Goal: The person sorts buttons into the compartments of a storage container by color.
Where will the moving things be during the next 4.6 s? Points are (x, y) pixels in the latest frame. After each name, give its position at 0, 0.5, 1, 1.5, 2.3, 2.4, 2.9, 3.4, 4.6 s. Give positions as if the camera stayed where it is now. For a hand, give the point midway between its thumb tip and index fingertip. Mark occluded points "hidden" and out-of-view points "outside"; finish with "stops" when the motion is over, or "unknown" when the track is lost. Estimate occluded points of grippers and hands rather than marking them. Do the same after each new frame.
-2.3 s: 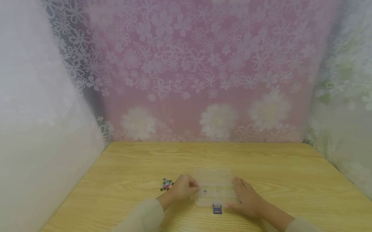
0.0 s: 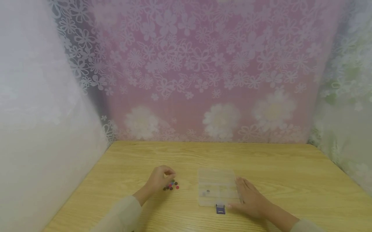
left hand: (179, 175) (176, 174) (173, 172) (172, 176) (171, 178) (171, 178) (170, 178) (170, 177) (174, 175)

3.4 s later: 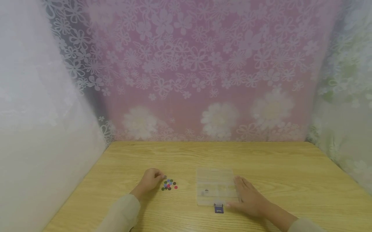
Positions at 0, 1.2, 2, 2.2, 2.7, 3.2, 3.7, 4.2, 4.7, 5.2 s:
small dark gray button: (165, 177) (170, 174) (181, 176) (184, 177) (190, 180) (201, 184) (210, 186) (212, 190) stops
left hand: (169, 177) (173, 175) (184, 176) (187, 177) (193, 181) (203, 183) (212, 186) (214, 189) (214, 190) (211, 186)

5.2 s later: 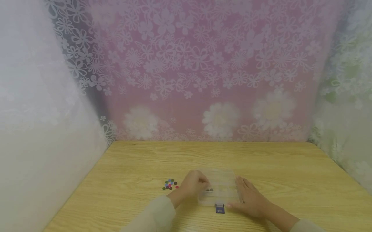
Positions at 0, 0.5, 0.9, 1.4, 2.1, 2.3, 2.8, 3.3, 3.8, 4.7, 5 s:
left hand: (213, 185) (206, 181) (200, 181) (194, 181) (187, 181) (184, 181) (180, 182) (175, 182) (171, 184) (169, 189) (168, 189)

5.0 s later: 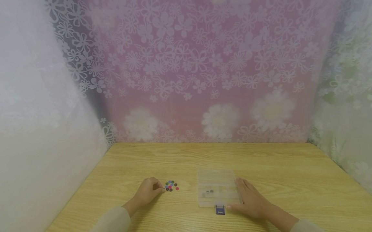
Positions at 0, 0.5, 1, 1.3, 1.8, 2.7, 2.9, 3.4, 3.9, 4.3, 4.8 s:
small dark green button: (164, 190) (164, 189) (165, 189) (166, 188) (171, 189) (181, 192) (183, 192) (188, 192) (196, 193) (202, 195) (206, 199)
left hand: (168, 190) (167, 188) (168, 187) (170, 188) (174, 189) (184, 192) (186, 192) (192, 192) (199, 193) (205, 195) (209, 197)

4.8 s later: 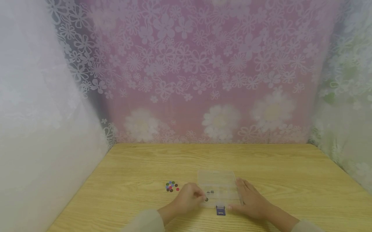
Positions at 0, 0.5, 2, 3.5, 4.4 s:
left hand: (209, 198) (209, 199) (195, 190) (173, 181) (171, 183)

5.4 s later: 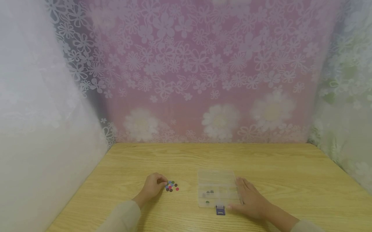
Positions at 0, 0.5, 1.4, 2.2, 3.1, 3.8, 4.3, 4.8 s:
small dark green button: (167, 184) (167, 184) (166, 183) (165, 183) (168, 182) (177, 183) (181, 184) (187, 186)
left hand: (171, 183) (171, 183) (171, 183) (169, 182) (171, 182) (180, 183) (184, 184) (190, 186)

